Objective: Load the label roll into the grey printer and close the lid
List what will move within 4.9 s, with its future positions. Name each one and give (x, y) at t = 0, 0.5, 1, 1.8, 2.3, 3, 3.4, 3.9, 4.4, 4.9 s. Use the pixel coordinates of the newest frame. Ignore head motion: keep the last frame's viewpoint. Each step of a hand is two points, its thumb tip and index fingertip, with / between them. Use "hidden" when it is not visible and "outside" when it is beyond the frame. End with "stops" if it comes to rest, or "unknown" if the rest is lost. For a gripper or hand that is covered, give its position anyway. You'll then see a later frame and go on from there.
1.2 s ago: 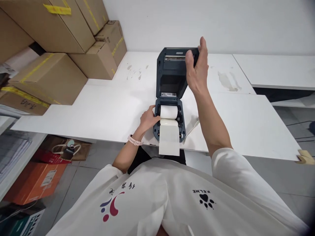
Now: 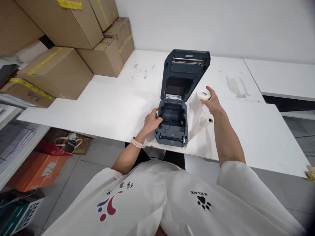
grey label printer with hinged lid: (174, 101) (174, 100) (175, 102) (174, 102) (174, 101) (174, 102) (173, 119) (173, 120) (174, 120) (176, 115)
small white label roll: (209, 121) (207, 120) (170, 114) (171, 118) (171, 118) (171, 118) hidden hidden hidden hidden
left hand: (160, 119)/(160, 109) (160, 119)/(160, 108) (161, 119)/(160, 108) (166, 118)/(161, 106) (167, 119)/(161, 108) (163, 134)/(152, 121) (162, 127)/(150, 119) (163, 142)/(158, 144) (165, 146)/(160, 157) (150, 120)/(152, 122)
right hand: (196, 98)/(206, 86) (205, 124)/(201, 118) (167, 115)/(162, 104) (170, 141)/(168, 136) (167, 142)/(164, 136) (233, 44)/(201, 50) (182, 131)/(174, 125) (183, 130)/(174, 126) (175, 134)/(172, 129) (188, 135)/(193, 109)

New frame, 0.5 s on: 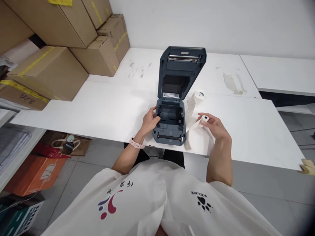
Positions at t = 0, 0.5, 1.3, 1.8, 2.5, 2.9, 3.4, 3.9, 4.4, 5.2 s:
grey label printer with hinged lid: (172, 100) (172, 101) (171, 101) (172, 100) (172, 102) (171, 119) (171, 120) (171, 119) (173, 115) (172, 101)
small white label roll: (204, 119) (168, 114) (169, 118) (169, 118) (169, 118) hidden hidden hidden hidden (167, 117)
left hand: (157, 118)/(158, 108) (159, 118)/(157, 108) (164, 117)/(159, 105) (164, 119)/(159, 108) (161, 134)/(150, 121) (160, 127)/(148, 119) (161, 142)/(156, 143) (164, 146)/(158, 158) (147, 120)/(150, 122) (160, 118)/(157, 102)
right hand: (202, 123)/(199, 116) (165, 114)/(159, 104) (168, 141)/(166, 136) (165, 142)/(162, 136) (229, 42)/(197, 49) (179, 130)/(171, 125) (180, 130)/(172, 126) (173, 134)/(169, 128) (186, 135)/(190, 108) (168, 119)/(164, 118)

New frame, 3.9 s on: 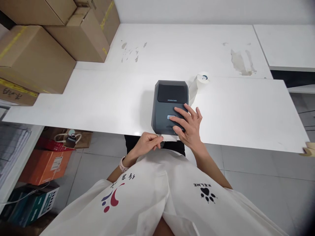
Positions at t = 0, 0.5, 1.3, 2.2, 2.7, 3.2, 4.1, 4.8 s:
grey label printer with hinged lid: (170, 108) (172, 103) (171, 87) (170, 86) (171, 85) (171, 86) (170, 86) (171, 107)
large white label roll: (202, 81) (202, 81) (202, 81) (202, 81) (190, 85) (168, 101) stops
small white label roll: hidden hidden (166, 106) (209, 101) stops
left hand: (163, 136)/(158, 148) (144, 110)/(147, 112) (158, 107)/(154, 90) stops
right hand: (173, 124)/(169, 118) (187, 125)/(191, 93) (167, 107)/(163, 106) (202, 90)/(206, 74) (190, 92)/(180, 79) (162, 109)/(160, 98) (219, 49)/(219, 29) (183, 120)/(184, 102)

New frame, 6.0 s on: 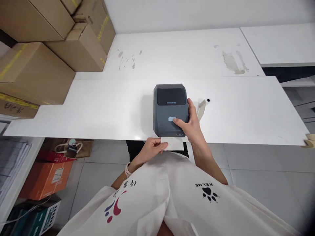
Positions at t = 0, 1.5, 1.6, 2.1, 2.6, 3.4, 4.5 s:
grey label printer with hinged lid: (171, 110) (170, 90) stops
large white label roll: (169, 104) (169, 104) (169, 104) (186, 97) (197, 80) stops
small white label roll: (207, 101) (207, 101) (207, 101) (207, 101) (207, 101) (166, 102) (168, 108)
left hand: (168, 142)/(160, 152) (159, 110)/(155, 93) (159, 110)/(155, 93) (158, 111)/(155, 94) (158, 111)/(154, 94) (158, 110)/(154, 94) (165, 108)/(154, 94)
right hand: (174, 118)/(188, 97) (176, 71)/(191, 41) (165, 93)/(165, 75) (184, 109)/(174, 83) (191, 83)/(197, 70) (168, 106)/(163, 102) (170, 141)/(168, 128)

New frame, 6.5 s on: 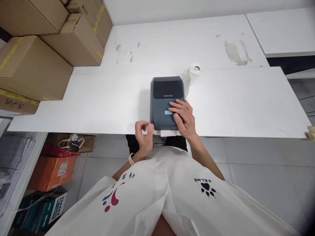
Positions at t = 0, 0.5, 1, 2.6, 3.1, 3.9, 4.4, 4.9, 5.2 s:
grey label printer with hinged lid: (168, 104) (167, 103) (167, 101) (167, 82) stops
large white label roll: (194, 72) (194, 72) (194, 72) (194, 72) (195, 73) (166, 97) stops
left hand: (150, 122)/(150, 121) (168, 134)/(168, 143) (132, 115)/(138, 126) (156, 103)/(146, 88) (156, 103)/(147, 88) (154, 103)/(145, 89) (155, 100)/(149, 90) (163, 117)/(150, 102) (164, 116)/(150, 101)
right hand: (176, 114)/(167, 110) (175, 117)/(165, 113) (180, 124)/(178, 104) (202, 103)/(202, 97) (190, 80)/(195, 65) (163, 108)/(159, 95) (164, 125)/(159, 116) (178, 114)/(172, 112) (219, 9)/(213, 2)

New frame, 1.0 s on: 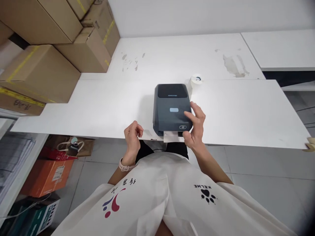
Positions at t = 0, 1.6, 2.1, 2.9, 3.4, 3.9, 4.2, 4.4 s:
grey label printer with hinged lid: (172, 109) (170, 90) (170, 91) (169, 91) (169, 91) stops
large white label roll: (196, 83) (196, 83) (197, 83) (169, 104) stops
left hand: (136, 121)/(142, 132) (159, 110)/(150, 95) (159, 109)/(151, 95) (157, 109)/(149, 96) (159, 107)/(152, 97) (166, 123)/(154, 108) (167, 123)/(154, 107) (163, 123)/(152, 109)
right hand: (183, 131)/(182, 112) (203, 112)/(204, 106) (191, 89)/(196, 76) (166, 115)/(162, 103) (167, 132)/(162, 123) (181, 121)/(175, 119) (219, 33)/(213, 26) (226, 22)/(192, 29)

